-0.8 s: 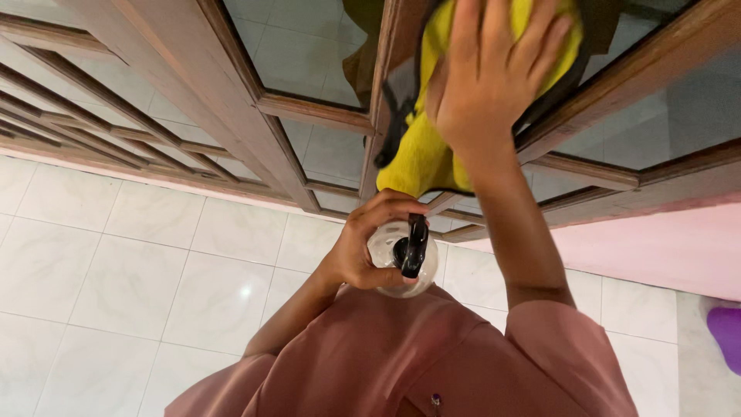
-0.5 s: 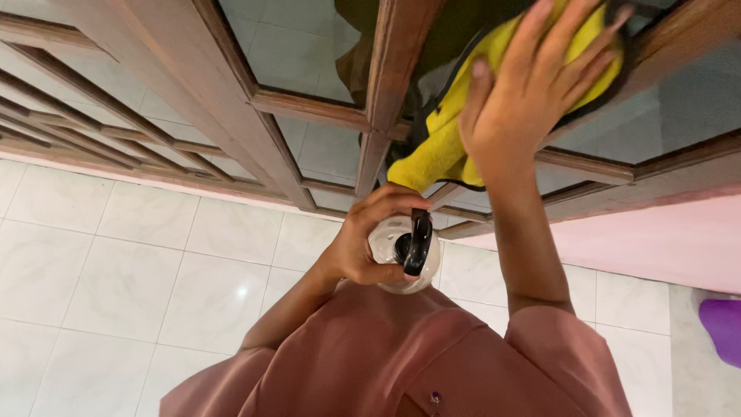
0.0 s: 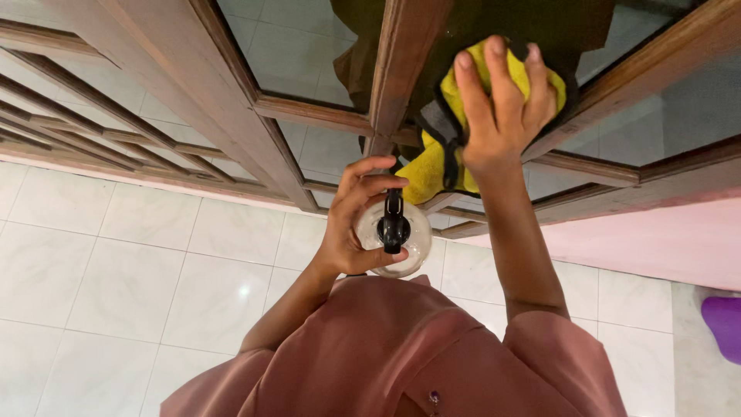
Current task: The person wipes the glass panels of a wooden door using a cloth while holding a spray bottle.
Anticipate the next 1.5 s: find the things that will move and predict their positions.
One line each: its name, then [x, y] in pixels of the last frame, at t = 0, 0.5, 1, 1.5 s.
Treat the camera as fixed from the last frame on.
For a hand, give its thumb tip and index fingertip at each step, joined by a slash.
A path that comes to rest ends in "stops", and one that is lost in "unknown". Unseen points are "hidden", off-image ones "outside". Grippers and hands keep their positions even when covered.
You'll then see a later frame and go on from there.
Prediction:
yellow cloth with dark trim: [480, 116] [483, 95] [480, 104] [478, 185]
clear spray bottle with black nozzle: [394, 234] [395, 237] [392, 244] [409, 247]
left hand: [406, 255]/[403, 187] [405, 254]/[398, 179] [402, 264]/[394, 186] [422, 261]/[426, 193]
right hand: [459, 70]/[467, 38] [477, 54]/[490, 6] [520, 40]/outside [485, 193]/[490, 180]

